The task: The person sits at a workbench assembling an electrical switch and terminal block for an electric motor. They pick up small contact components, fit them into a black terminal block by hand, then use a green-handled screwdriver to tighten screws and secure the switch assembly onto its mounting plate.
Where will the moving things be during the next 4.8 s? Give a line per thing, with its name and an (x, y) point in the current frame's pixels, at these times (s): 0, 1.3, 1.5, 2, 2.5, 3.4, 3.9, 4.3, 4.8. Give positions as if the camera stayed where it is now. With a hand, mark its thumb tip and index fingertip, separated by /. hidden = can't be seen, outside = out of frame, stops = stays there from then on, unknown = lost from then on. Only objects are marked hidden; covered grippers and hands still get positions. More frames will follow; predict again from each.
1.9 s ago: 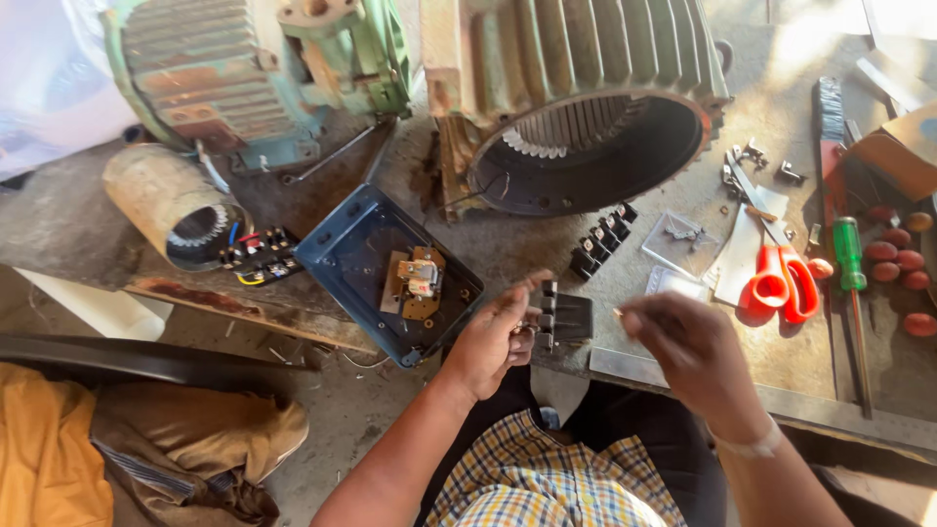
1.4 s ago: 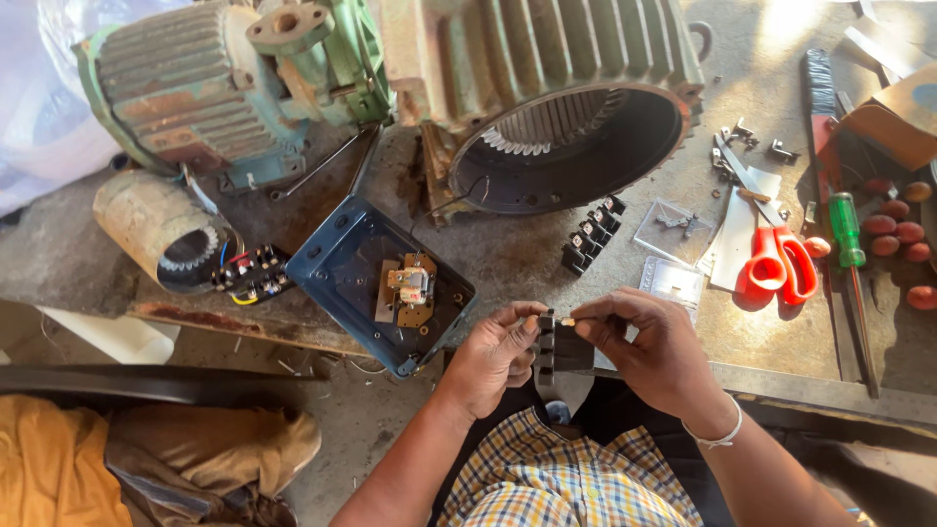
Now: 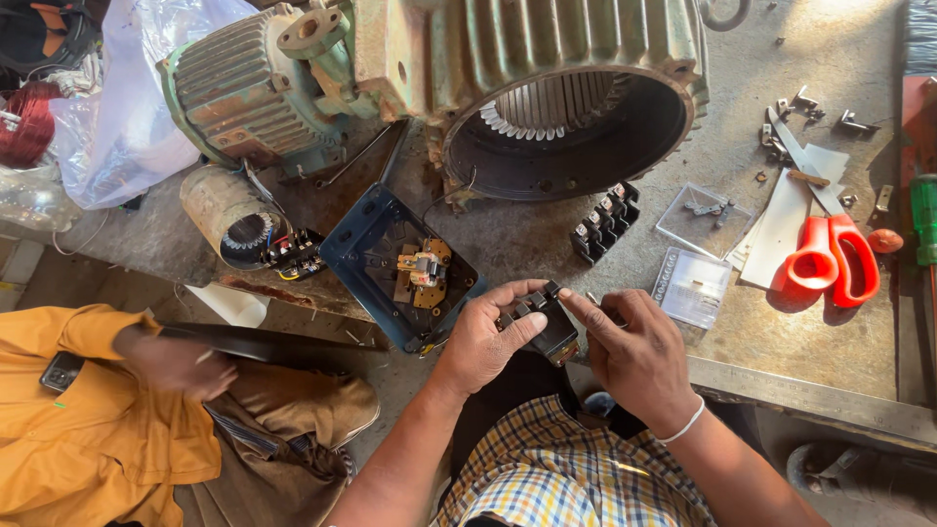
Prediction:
black contact carrier block with metal base: (542, 321) (576, 333) (580, 341) (582, 335) (593, 329) (616, 328) (613, 296) (605, 291) (597, 291)
small copper contact strip: (591, 299) (578, 307) (579, 311) (583, 307) (580, 295) (596, 302) (594, 276) (587, 262) (585, 266)
left hand: (542, 319)/(547, 288) (545, 307)/(563, 298) (547, 312)/(566, 307) (559, 312)/(584, 304) (570, 304)/(592, 299) (589, 305)/(614, 297) (578, 284)/(595, 275) (587, 281)/(588, 271) (573, 258)/(581, 274)
right hand: (593, 325)/(562, 290) (601, 316)/(601, 303) (599, 319)/(604, 302) (600, 328)/(610, 299) (598, 315)/(611, 292) (629, 317)/(631, 285) (639, 282)/(635, 266) (624, 275)/(625, 262) (614, 275)/(608, 254)

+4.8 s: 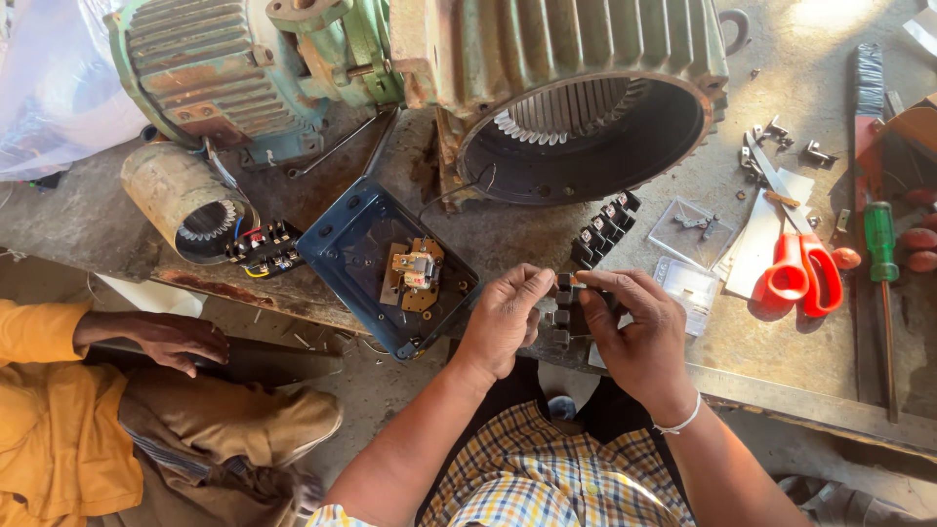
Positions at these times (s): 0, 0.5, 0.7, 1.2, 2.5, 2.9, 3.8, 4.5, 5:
black contact carrier block with metal base: (575, 310) (573, 311) (569, 311) (565, 311) (583, 314) (585, 318) (586, 318) (594, 310) (600, 309)
left hand: (544, 273)/(550, 290) (529, 276)/(543, 292) (532, 278)/(538, 291) (509, 271)/(526, 283) (541, 300)/(559, 291) (553, 303)/(575, 293) (559, 307)/(574, 294) (566, 306)/(582, 292) (561, 301)/(587, 290)
right hand: (586, 294)/(582, 272) (582, 295)/(589, 269) (579, 297)/(575, 278) (576, 296)/(586, 261) (614, 298)/(614, 290) (606, 306)/(616, 275) (598, 305)/(600, 281) (614, 305)/(602, 290) (615, 305)/(606, 290)

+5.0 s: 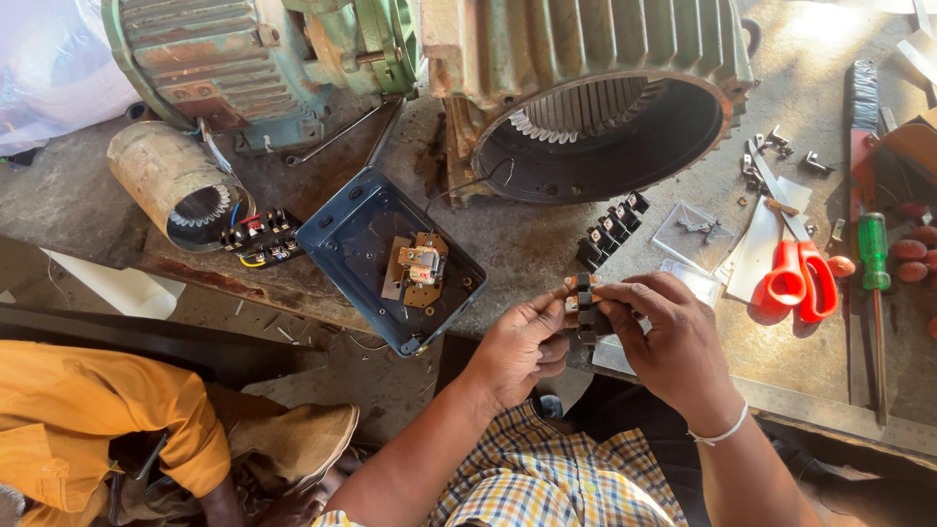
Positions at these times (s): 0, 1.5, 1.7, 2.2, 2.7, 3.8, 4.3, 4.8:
left hand: (554, 301)/(580, 291) (549, 320)/(566, 303) (564, 315)/(584, 301) (571, 321)/(587, 309) (568, 319)/(583, 306) (571, 320)/(587, 305) (575, 320)/(593, 306) (575, 317)/(594, 313)
right hand: (608, 306)/(600, 292) (630, 323)/(620, 308) (621, 322)/(610, 312) (617, 326)/(603, 318) (603, 329)/(602, 305) (607, 341)/(603, 324) (615, 334)/(610, 322) (610, 333)/(606, 322)

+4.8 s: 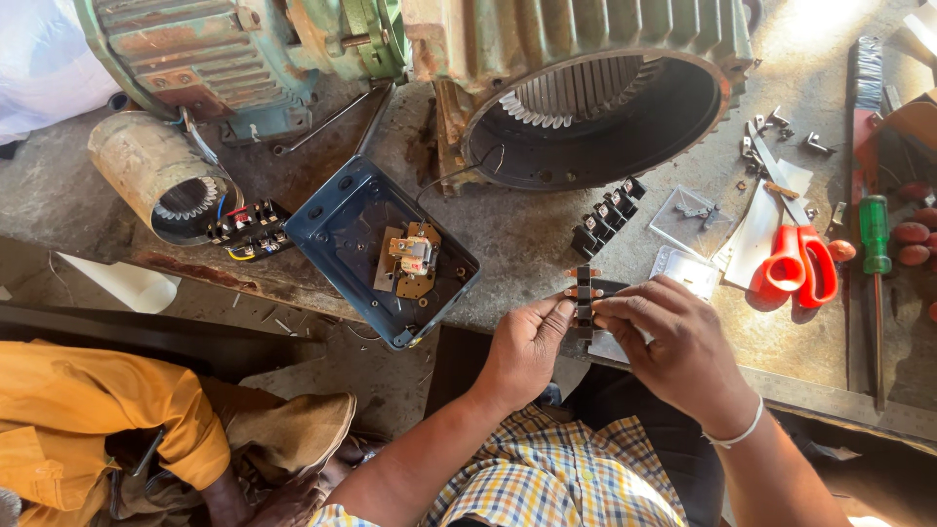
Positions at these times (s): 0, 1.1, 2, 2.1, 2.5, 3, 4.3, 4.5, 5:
small copper contact strip: hidden hidden (528, 338) (529, 341) hidden hidden (599, 327) stops
left hand: (571, 304)/(589, 300) (563, 306)/(588, 291) (503, 295)/(547, 297) (504, 299)/(543, 299) (532, 357)/(532, 316) (546, 349)/(548, 315) (584, 321)/(586, 286) (584, 323)/(584, 273) (581, 323)/(590, 282)
right hand: (605, 320)/(601, 309) (611, 324)/(613, 303) (657, 338)/(661, 325) (603, 374)/(605, 364) (538, 387)/(543, 370) (621, 384)/(617, 369) (615, 337)/(610, 326) (632, 330)/(623, 315) (622, 335)/(630, 299)

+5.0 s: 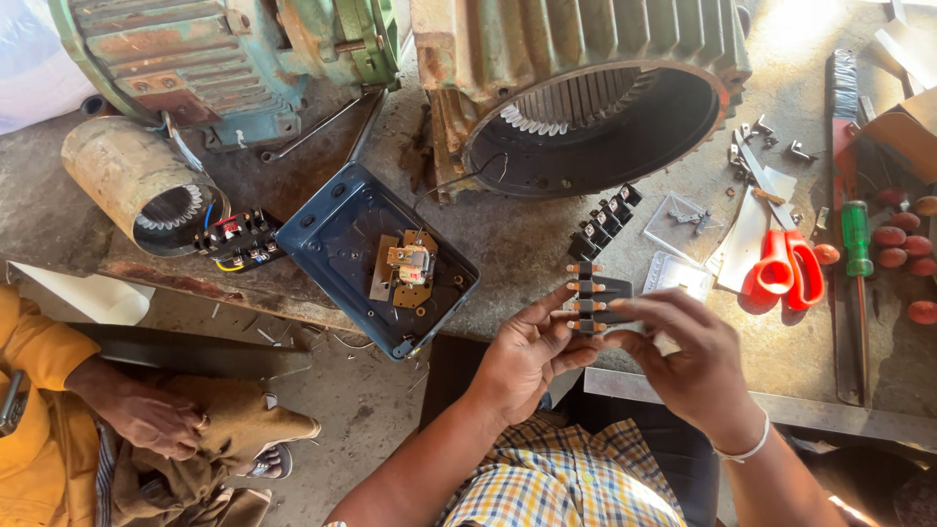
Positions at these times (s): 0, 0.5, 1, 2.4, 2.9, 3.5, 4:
black contact carrier block with metal base: (602, 299) (602, 276) (601, 263) (600, 260) (590, 287) (615, 450) (609, 503)
small copper contact strip: (584, 268) (584, 239) (580, 231) (582, 229) (570, 256) (594, 409) (591, 470)
small copper contact strip: (586, 287) (585, 251) (584, 240) (586, 238) (575, 268) (596, 421) (594, 479)
small copper contact strip: (587, 306) (585, 264) (587, 250) (591, 249) (581, 284) (601, 437) (596, 490)
small copper contact strip: (587, 326) (585, 274) (589, 254) (589, 254) (584, 296) (603, 449) (598, 491)
left hand: (571, 327)/(578, 286) (574, 294)/(570, 269) (587, 277)/(575, 256) (588, 276)/(578, 253) (540, 290)/(527, 267) (587, 445)/(572, 399) (582, 485)/(587, 448)
right hand: (612, 339)/(619, 303) (599, 308)/(605, 247) (605, 289)/(602, 230) (604, 288)/(600, 228) (599, 314)/(591, 255) (628, 488)/(619, 419) outside/(608, 463)

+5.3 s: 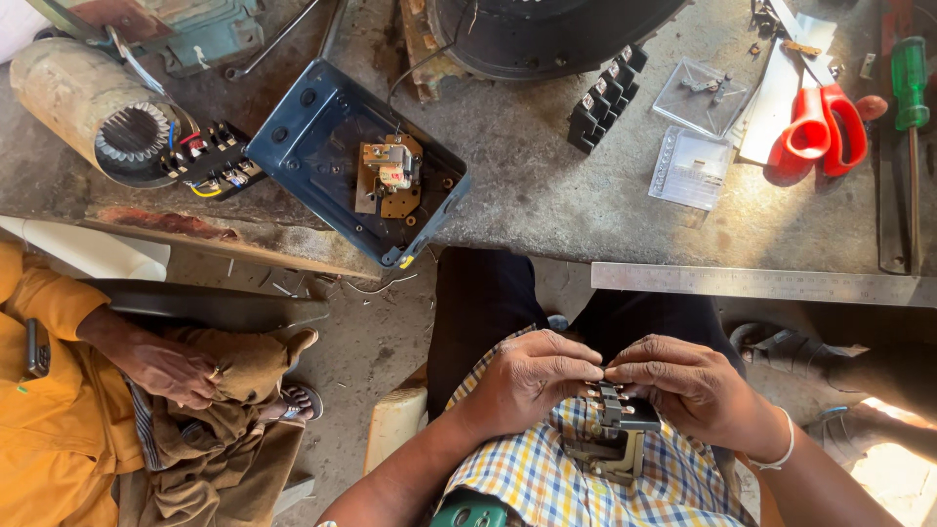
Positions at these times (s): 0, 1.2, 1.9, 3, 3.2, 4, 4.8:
small copper contact strip: (605, 382) (604, 371) (599, 369) (600, 369) (599, 370) (596, 369) (593, 362)
small copper contact strip: (608, 392) (606, 386) (604, 381) (604, 381) (604, 382) (602, 381) (598, 371)
small copper contact strip: (611, 405) (609, 400) (608, 396) (610, 395) (610, 395) (608, 395) (606, 382)
small copper contact strip: (613, 416) (611, 416) (614, 411) (614, 410) (614, 410) (614, 409) (613, 394)
left hand: (591, 393)/(599, 374) (592, 401)/(598, 377) (593, 404)/(583, 381) (593, 405)/(574, 363) (594, 404)/(575, 366) (591, 405)/(570, 370) (590, 401)/(576, 390)
right hand: (640, 388)/(614, 372) (651, 403)/(638, 362) (643, 439)/(628, 383) (647, 439)/(634, 363) (642, 443)/(620, 372) (648, 445)/(622, 384) (634, 419)/(627, 387)

